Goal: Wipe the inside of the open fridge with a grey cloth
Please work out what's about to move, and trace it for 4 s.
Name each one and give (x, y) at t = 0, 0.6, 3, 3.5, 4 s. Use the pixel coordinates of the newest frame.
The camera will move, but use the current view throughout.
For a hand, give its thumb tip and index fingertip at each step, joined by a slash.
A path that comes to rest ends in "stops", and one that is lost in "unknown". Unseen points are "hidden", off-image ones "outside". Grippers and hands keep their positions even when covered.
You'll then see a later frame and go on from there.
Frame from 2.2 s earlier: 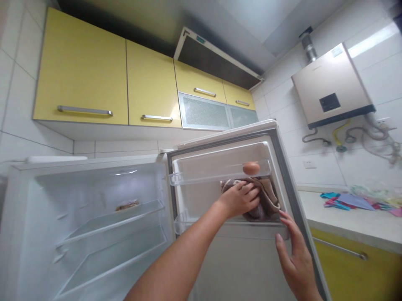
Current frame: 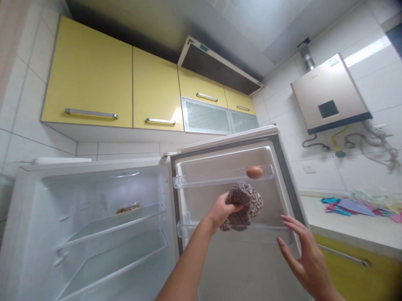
grey-brown cloth: (242, 206) (151, 199) (227, 189) (263, 193) (175, 190)
left hand: (248, 209)/(245, 197) (150, 191)/(146, 187) (222, 175)/(220, 180) (256, 174)/(255, 177) (183, 179)/(171, 183)
right hand: (279, 240)/(283, 223) (280, 181)/(280, 163) (279, 171)/(265, 164) (286, 170)/(267, 165) (283, 172)/(266, 165)

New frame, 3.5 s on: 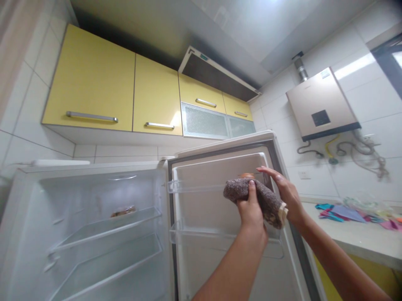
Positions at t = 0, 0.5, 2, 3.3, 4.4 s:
grey-brown cloth: (256, 199) (173, 195) (229, 171) (196, 176) (244, 169)
left hand: (250, 181)/(250, 183) (181, 184)/(169, 188) (241, 174)/(236, 171) (200, 178)/(196, 177) (251, 170)/(251, 169)
right hand: (277, 177)/(260, 172) (275, 179)/(259, 172) (270, 178)/(257, 172) (267, 179)/(259, 171) (263, 178)/(259, 170)

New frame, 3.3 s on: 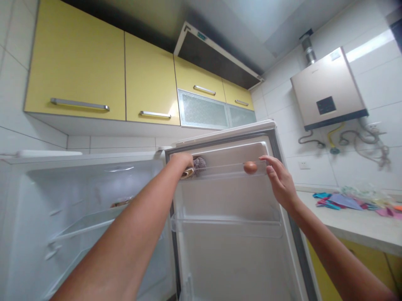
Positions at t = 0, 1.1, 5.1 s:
grey-brown cloth: (193, 166) (243, 159) outside
left hand: (197, 168)/(193, 167) (251, 159)/(251, 159) outside/(98, 296)
right hand: (268, 168)/(260, 160) (264, 168)/(259, 160) (142, 286)/(146, 276)

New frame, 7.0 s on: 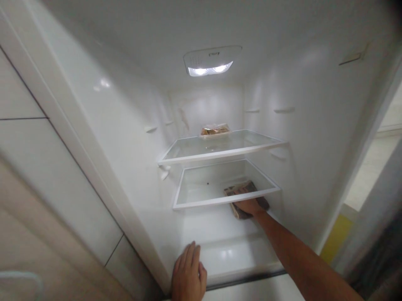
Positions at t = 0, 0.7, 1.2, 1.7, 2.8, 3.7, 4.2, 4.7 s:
grey-brown cloth: hidden (224, 252) (216, 251) (272, 247) (267, 240) (246, 196) (242, 191) (250, 221)
left hand: (197, 264)/(201, 247) (195, 272)/(197, 253) outside/(190, 283) unknown

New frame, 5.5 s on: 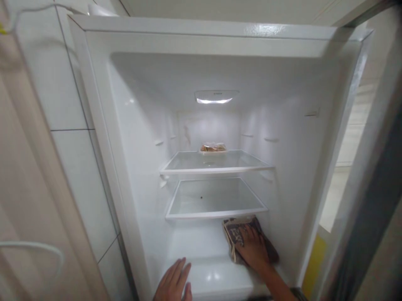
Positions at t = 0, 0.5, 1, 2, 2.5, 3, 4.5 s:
grey-brown cloth: (249, 240) (219, 236) (191, 233) (214, 231) (194, 214) (192, 245) (239, 219)

